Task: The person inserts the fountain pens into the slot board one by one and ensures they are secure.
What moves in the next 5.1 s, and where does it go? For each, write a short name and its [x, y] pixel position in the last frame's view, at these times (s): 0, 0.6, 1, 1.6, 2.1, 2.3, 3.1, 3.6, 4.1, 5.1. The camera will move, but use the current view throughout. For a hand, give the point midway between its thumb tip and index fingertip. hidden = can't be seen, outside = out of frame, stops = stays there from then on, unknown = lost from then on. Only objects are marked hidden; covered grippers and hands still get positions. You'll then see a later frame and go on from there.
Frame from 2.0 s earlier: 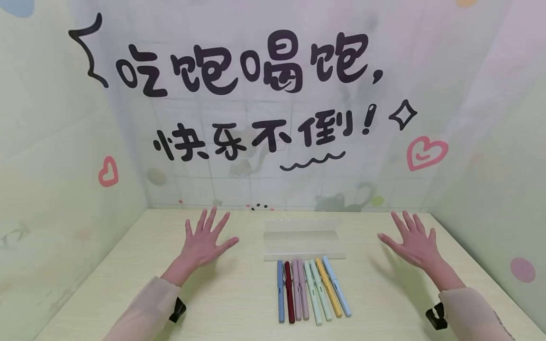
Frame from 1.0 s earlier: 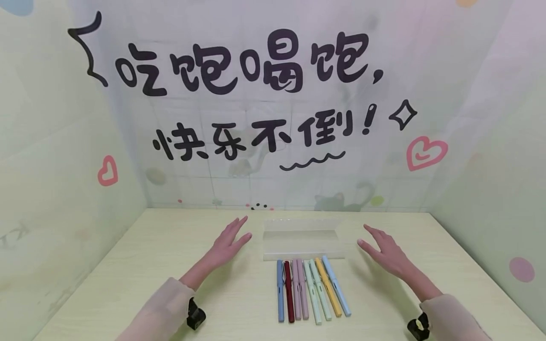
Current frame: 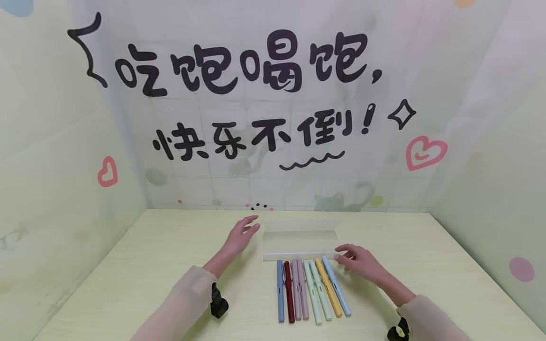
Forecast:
light blue fountain pen: [336, 285] [336, 285] [337, 284] [345, 286] [347, 286] [345, 286] [341, 269] [345, 246] [345, 229] [339, 225]
right hand: [327, 254] [319, 262] [319, 263] [321, 259] [324, 259] [324, 258] [327, 240] [335, 219] [338, 202] [331, 203]

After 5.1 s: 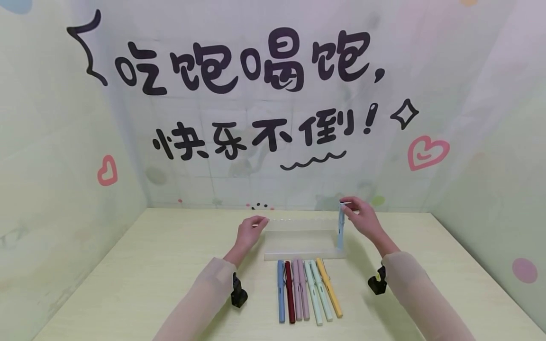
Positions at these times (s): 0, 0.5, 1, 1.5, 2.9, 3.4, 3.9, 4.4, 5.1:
right hand: [333, 204] [331, 205] [330, 205] [330, 205] [330, 204] [336, 202] [337, 209] [327, 232] [314, 264]

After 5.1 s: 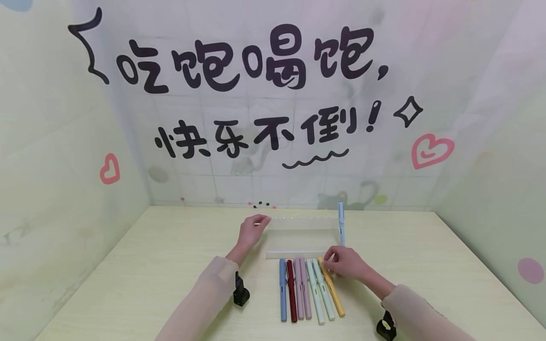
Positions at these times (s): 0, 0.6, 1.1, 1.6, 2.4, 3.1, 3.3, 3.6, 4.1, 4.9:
yellow fountain pen: [331, 286] [332, 287] [338, 288] [340, 288] [340, 279] [344, 254] [343, 246] [343, 235] [340, 221] [336, 226]
right hand: [316, 263] [318, 265] [316, 266] [316, 267] [318, 253] [325, 225] [327, 217] [329, 206] [332, 197] [327, 205]

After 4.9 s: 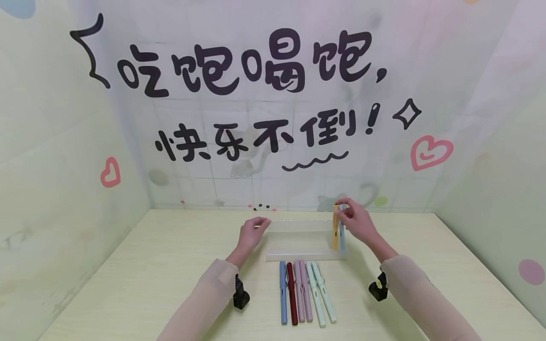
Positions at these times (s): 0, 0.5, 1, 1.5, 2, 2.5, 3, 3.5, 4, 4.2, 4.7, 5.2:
right hand: [327, 207] [326, 209] [325, 209] [325, 208] [326, 207] [325, 207] [324, 207] [316, 235] [312, 260] [311, 264] [309, 268] [311, 268]

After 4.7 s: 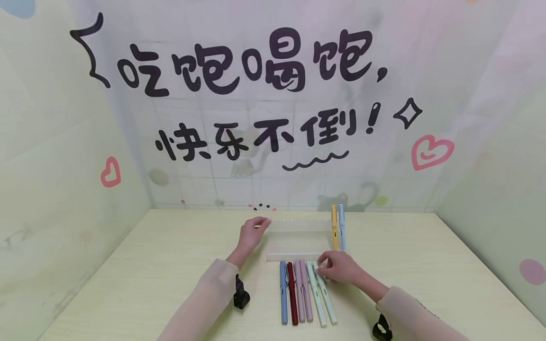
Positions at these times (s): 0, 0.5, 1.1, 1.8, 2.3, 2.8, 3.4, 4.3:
pale green fountain pen: [326, 292] [333, 293] [330, 294] [332, 290] [333, 282] [333, 270] [334, 252] [333, 227]
right hand: [310, 267] [311, 268] [310, 269] [311, 261] [313, 251] [316, 239] [319, 220] [324, 200]

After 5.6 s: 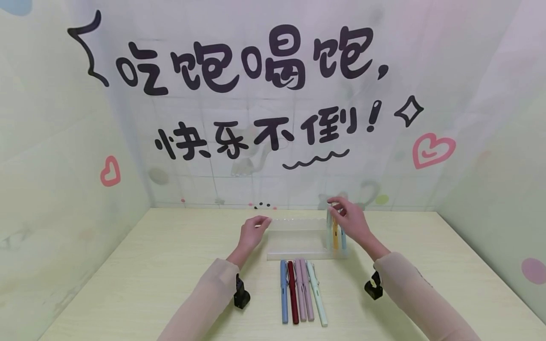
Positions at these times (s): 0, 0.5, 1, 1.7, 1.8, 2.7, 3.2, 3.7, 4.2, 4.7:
right hand: [320, 205] [320, 206] [319, 207] [318, 205] [318, 205] [315, 210] [309, 239] [306, 263] [304, 268] [307, 268]

